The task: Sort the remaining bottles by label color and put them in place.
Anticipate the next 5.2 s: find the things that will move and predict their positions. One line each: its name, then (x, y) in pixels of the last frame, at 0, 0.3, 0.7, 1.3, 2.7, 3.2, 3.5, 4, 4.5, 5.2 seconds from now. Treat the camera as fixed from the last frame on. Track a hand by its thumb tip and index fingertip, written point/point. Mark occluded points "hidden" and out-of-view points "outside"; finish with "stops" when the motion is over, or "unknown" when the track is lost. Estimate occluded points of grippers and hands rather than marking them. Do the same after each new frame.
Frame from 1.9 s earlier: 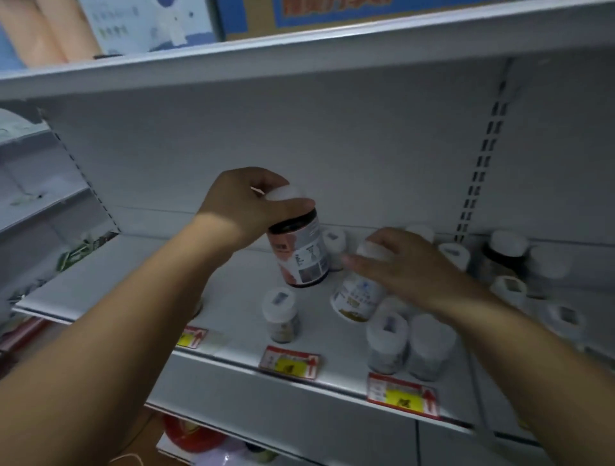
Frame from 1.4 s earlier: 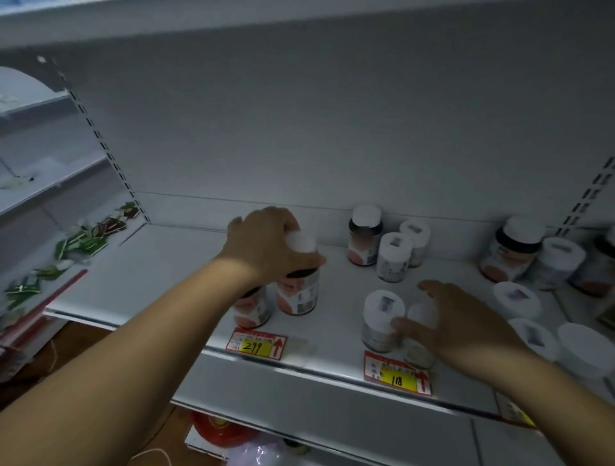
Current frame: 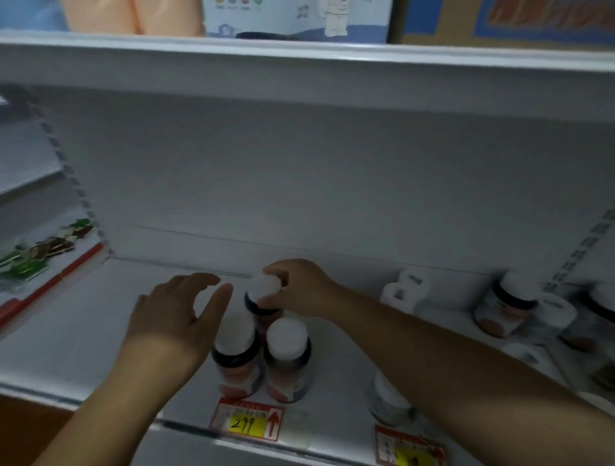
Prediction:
dark bottle with pink label: (505, 304) (505, 304) (505, 304) (505, 304) hidden (514, 305) (508, 307) (458, 247) (342, 291) (309, 308)
white bottle with gold label: (413, 287) (413, 287) (418, 291) (553, 337) hidden hidden hidden (405, 341) stops
white bottle with gold label: (546, 318) (546, 318) (546, 318) (546, 318) (546, 318) (546, 318) (547, 317) (518, 280) (413, 303) (468, 316)
white bottle with gray label: (396, 299) (396, 299) (398, 310) (469, 339) outside (560, 365) stops
left hand: (227, 286)/(220, 279) (374, 274)/(376, 255) (407, 312)/(406, 280) (470, 293)/(467, 292) outside (527, 312)/(524, 265) (527, 305)/(515, 272) (466, 232)/(461, 202) (351, 221)/(344, 234) (328, 290)/(307, 267)
right hand: (255, 307)/(262, 279) (399, 265)/(385, 243) (412, 291)/(419, 279) (562, 305)/(551, 311) outside/(614, 278) (559, 378)/(531, 330) (575, 318)/(560, 298) (539, 265)/(542, 260) (458, 270)/(412, 268) (467, 291)/(476, 277)

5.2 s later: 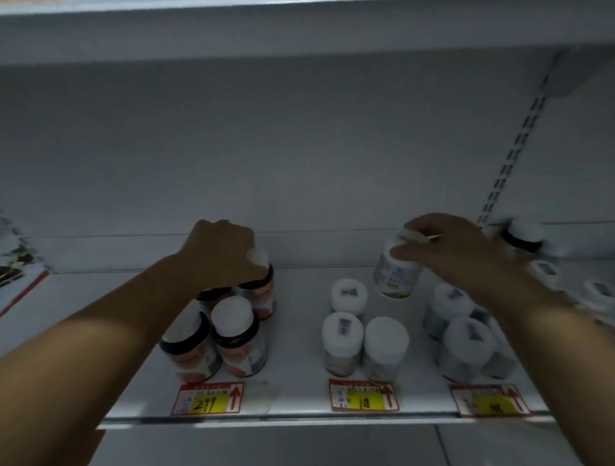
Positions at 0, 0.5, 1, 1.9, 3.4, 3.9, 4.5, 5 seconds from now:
dark bottle with pink label: (520, 242) (520, 242) (520, 242) (567, 216) (229, 257) hidden hidden hidden
white bottle with gold label: (399, 266) (371, 304) hidden hidden (382, 308) stops
white bottle with gold label: (549, 251) (549, 251) (549, 251) outside (337, 273) hidden hidden hidden
left hand: (268, 265)/(250, 248) (280, 279)/(260, 246) (521, 238)/(522, 214) (582, 172)/(573, 159) (229, 250)/(221, 240) unknown
right hand: (388, 242)/(397, 228) (358, 310)/(372, 282) (602, 242)/(591, 224) outside (330, 277)/(334, 261) (409, 256)/(415, 240) outside outside

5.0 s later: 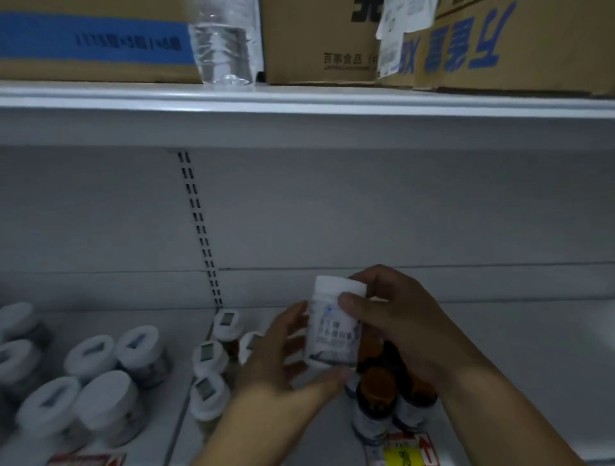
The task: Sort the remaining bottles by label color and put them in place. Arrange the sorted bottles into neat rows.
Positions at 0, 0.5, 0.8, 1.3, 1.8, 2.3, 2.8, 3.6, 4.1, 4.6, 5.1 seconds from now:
white bottle with gray label: (335, 322) (109, 333) (107, 306) (122, 325) stops
left hand: (351, 382)/(320, 312) (130, 368)/(113, 316) outside outside outside outside outside outside outside outside outside/(0, 349)
right hand: (338, 307)/(338, 298) (112, 302)/(129, 296) (95, 303)/(114, 294) (24, 295)/(54, 259) outside outside outside outside outside outside outside

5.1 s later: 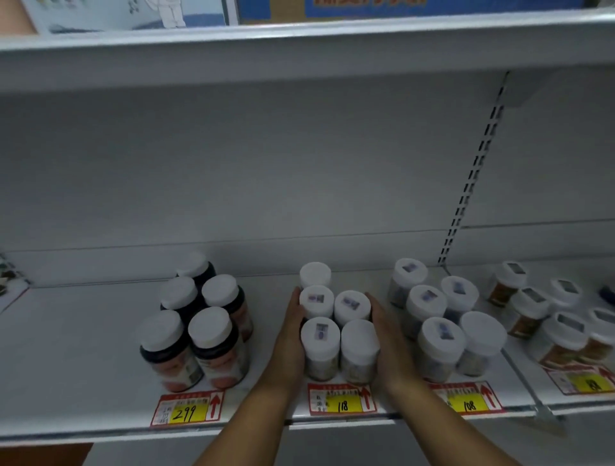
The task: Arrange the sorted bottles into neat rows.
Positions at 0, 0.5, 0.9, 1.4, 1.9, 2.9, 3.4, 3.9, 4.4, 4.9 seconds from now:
left hand: (310, 295)/(331, 300) (312, 301)/(322, 294) (306, 299)/(322, 294) (292, 288)/(322, 293) (292, 279)/(291, 255) (428, 310)/(423, 288) (427, 305)/(418, 280) (421, 301)/(401, 280) (580, 354)/(567, 311) (562, 299)/(535, 281)
right hand: (361, 301)/(348, 308) (361, 300)/(344, 301) (362, 299)/(345, 298) (362, 262)/(352, 247) (346, 239)/(343, 223) (472, 311)/(458, 289) (403, 269)/(393, 261) (443, 238)/(434, 234) outside (588, 291)/(573, 275)

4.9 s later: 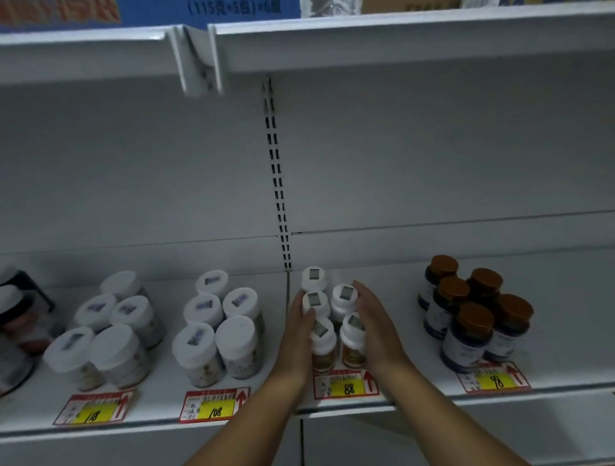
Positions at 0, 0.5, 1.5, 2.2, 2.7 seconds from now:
left hand: (320, 304)/(320, 286) (323, 306)/(317, 287) (353, 301)/(346, 255) (450, 294)/(455, 282) (454, 290)/(453, 289)
right hand: (356, 296)/(350, 280) (362, 298)/(357, 280) (511, 228)/(473, 226) (502, 279)/(473, 274) (504, 282)/(474, 277)

